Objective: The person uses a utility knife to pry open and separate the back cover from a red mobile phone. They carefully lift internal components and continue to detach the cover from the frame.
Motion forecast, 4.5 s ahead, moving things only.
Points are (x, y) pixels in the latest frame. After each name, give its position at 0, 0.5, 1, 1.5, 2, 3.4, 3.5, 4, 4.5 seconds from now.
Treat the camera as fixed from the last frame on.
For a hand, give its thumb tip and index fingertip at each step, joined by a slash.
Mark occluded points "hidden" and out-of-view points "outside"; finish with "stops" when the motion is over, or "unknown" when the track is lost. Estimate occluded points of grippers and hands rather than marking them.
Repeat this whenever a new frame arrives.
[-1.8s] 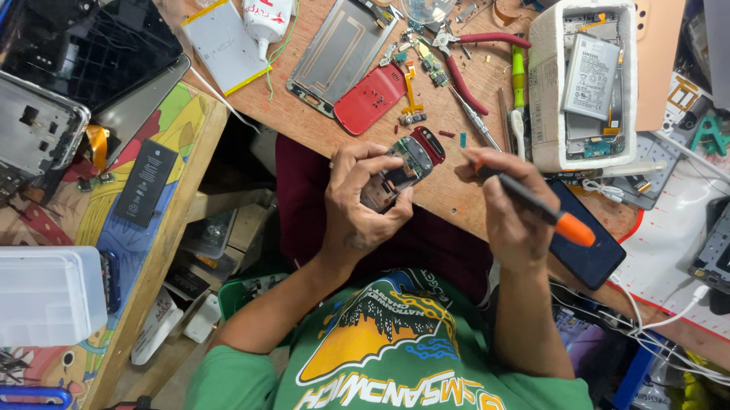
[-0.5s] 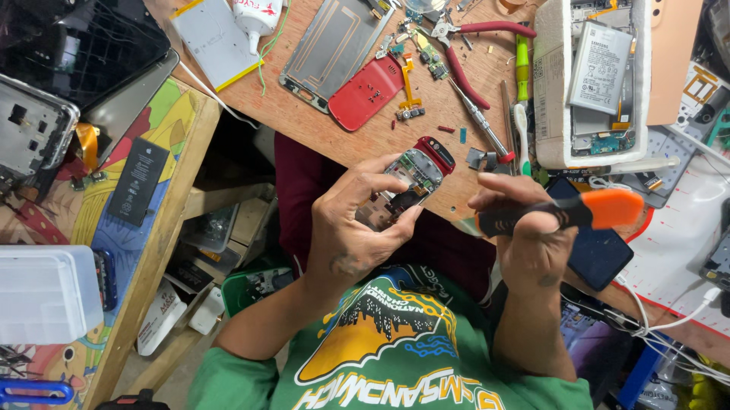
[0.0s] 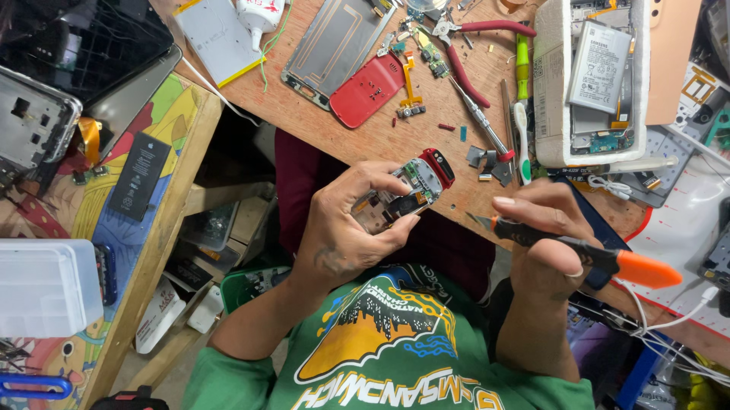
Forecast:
orange and black utility knife: (576, 251) (522, 271) (508, 271) (496, 276) (484, 279) (486, 274) (502, 274) (488, 235) (497, 193)
left hand: (415, 220)/(404, 189) (409, 223)/(401, 194) (412, 225)/(406, 198) (409, 224)/(398, 192) (401, 226)/(391, 194) (403, 226)/(389, 197) (402, 225)/(387, 195) (412, 218)/(394, 198) (419, 214)/(401, 203)
right hand: (556, 256)/(507, 201) (461, 247)/(465, 223) (459, 256)/(454, 220) (448, 264)/(447, 223) (438, 258)/(442, 228) (437, 239)/(447, 224) (445, 234)/(464, 221) (435, 210)/(439, 192) (439, 200)/(443, 191)

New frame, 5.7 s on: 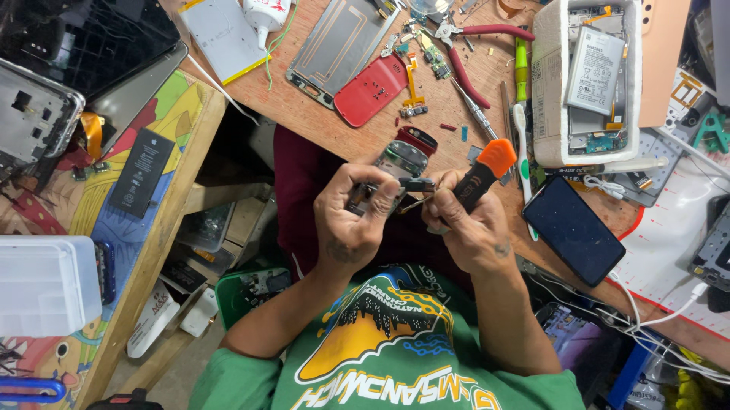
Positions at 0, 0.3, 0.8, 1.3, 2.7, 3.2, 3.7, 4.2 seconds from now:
red slider phone: (394, 171) (385, 151) (383, 137) (376, 140) stops
orange and black utility knife: (474, 183) (503, 177) (483, 155) (489, 165) (516, 193) (514, 188) (525, 202) (529, 209)
small black component with flex cable: (417, 184) (430, 173) (432, 153) (426, 152) (441, 182) (435, 180) (434, 187) (433, 192)
left hand: (393, 183)/(386, 181) (375, 158)/(379, 143) (387, 142)/(387, 121) outside (433, 182)/(439, 181) (428, 183)/(430, 174) (428, 187)/(433, 165) (431, 189)/(432, 169)
right hand: (444, 194)/(440, 200) (454, 184)/(460, 178) (455, 162)/(463, 155) (454, 170)/(461, 165) (473, 209)/(472, 199) (469, 204)/(469, 190) (462, 207)/(474, 198) (462, 211)/(475, 203)

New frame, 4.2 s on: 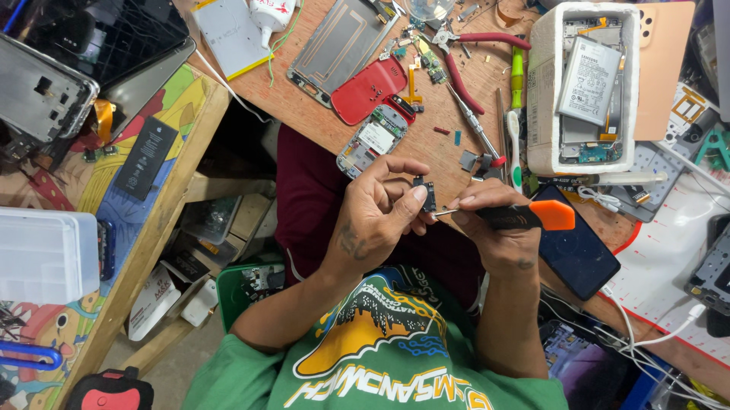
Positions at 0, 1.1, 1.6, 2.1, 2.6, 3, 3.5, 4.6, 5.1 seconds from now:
red slider phone: (374, 140) (374, 140) (374, 140) (374, 140) (374, 140) (374, 140) (374, 140) (398, 175) (401, 173)
orange and black utility knife: (519, 216) (509, 212) (500, 208) (491, 196) (477, 192) (508, 178) (481, 184) (494, 197) (484, 185)
small black component with flex cable: (425, 195) (418, 187) (410, 188) hidden hidden hidden hidden hidden hidden
left hand: (422, 190)/(425, 173) (408, 188)/(407, 193) (396, 183)/(398, 194) (244, 257)/(241, 254) (263, 288)/(255, 295) (252, 274)/(245, 275) (297, 212)/(297, 206) (391, 197)/(385, 142) (406, 199)/(403, 145)
right hand: (454, 216)/(466, 208) (459, 206)/(458, 198) (453, 203)/(452, 195) (449, 195)/(450, 184) (436, 187)/(439, 178) (471, 174)/(465, 163) (471, 183)/(455, 155) (455, 179)/(460, 167) (441, 167)/(450, 161)

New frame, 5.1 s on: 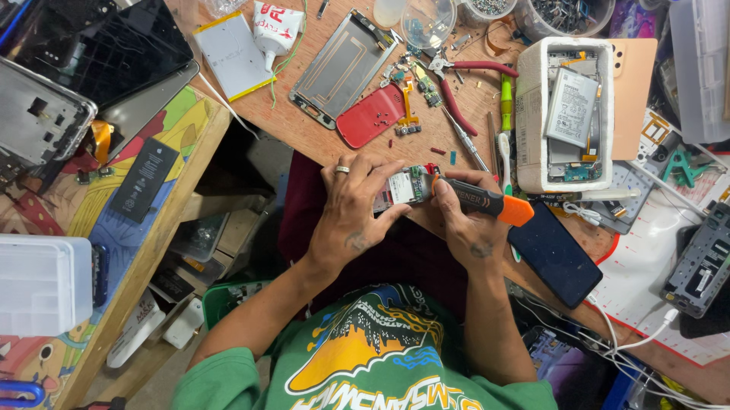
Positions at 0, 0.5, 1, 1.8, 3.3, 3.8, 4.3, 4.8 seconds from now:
red slider phone: (400, 188) (406, 187) (403, 191) (402, 186) (410, 209) (411, 213) (409, 212) (406, 203)
orange and black utility knife: (481, 199) (479, 206) (490, 198) (496, 201) (488, 235) (495, 239) (490, 238) (482, 239)
left hand: (407, 214)/(405, 162) (407, 211)/(407, 168) (404, 211)/(403, 171) (404, 210)/(402, 164) (393, 215)/(382, 173) (397, 205)/(393, 183) (397, 212)/(394, 198) (401, 211)/(375, 172)
right hand: (441, 182)/(448, 176) (437, 193)/(449, 185) (448, 192)/(452, 183) (458, 187)/(464, 174) (453, 216)/(476, 208) (465, 230)/(478, 216) (454, 225)/(474, 211) (450, 227)/(471, 219)

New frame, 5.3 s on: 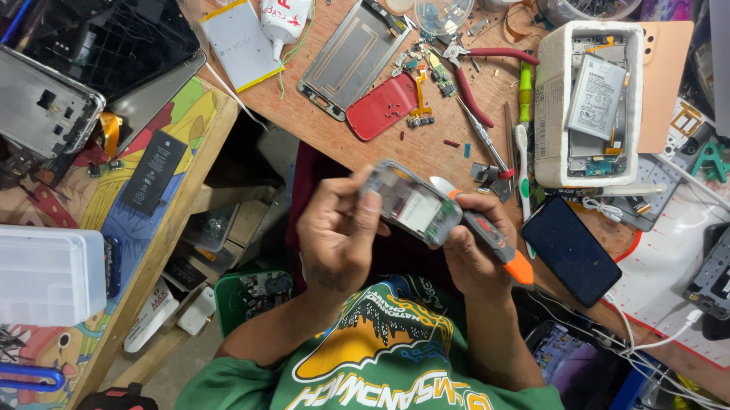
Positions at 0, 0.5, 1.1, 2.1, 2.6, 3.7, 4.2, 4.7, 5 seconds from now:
left hand: (368, 194)/(366, 171) (391, 204)/(374, 179) (371, 186)/(368, 181) (399, 202)/(373, 169) (398, 204)/(373, 167) (395, 215)/(368, 173) (376, 204)/(358, 166) (400, 246)/(372, 152) (402, 253)/(384, 163)
right hand: (460, 231)/(460, 203) (457, 236)/(456, 204) (448, 236)/(463, 206) (447, 222)/(476, 206) (450, 230)/(481, 205) (443, 233)/(479, 214) (466, 228)/(476, 203) (465, 233)/(467, 207) (462, 235)/(472, 206)

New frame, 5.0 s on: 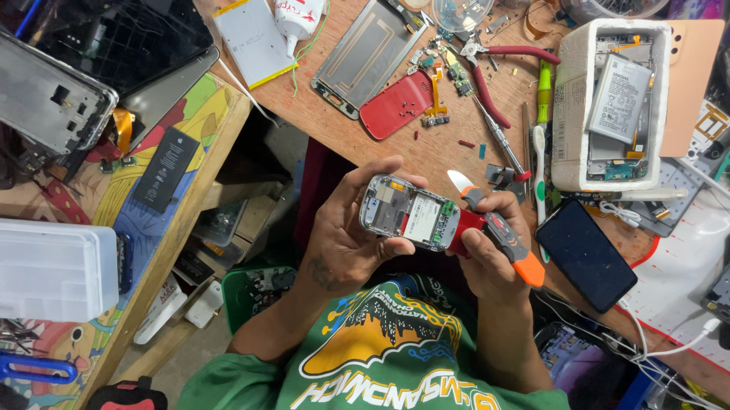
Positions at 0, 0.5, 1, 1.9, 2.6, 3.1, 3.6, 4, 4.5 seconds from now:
red slider phone: (417, 215) (418, 219) (421, 203) (420, 205) (414, 187) (407, 182) (416, 192) (420, 197) (420, 198)
orange and black utility knife: (498, 230) (518, 231) (483, 245) (481, 244) (461, 248) (490, 238) (489, 231) (485, 233) (482, 236)
left hand: (412, 252)/(396, 161) (407, 251)/(399, 160) (393, 203)/(391, 185) (390, 191)/(387, 190) (402, 202)/(411, 171) (384, 169)/(402, 161) (396, 176)/(405, 147) (402, 192)/(408, 152) (399, 201)/(406, 159)
right hand: (472, 235)/(482, 206) (485, 243)/(507, 191) (448, 228)/(469, 212) (444, 235)/(464, 215) (426, 226)/(442, 225) (450, 229)/(483, 206) (444, 228)/(475, 194) (440, 230)/(470, 199) (427, 239)/(469, 205)

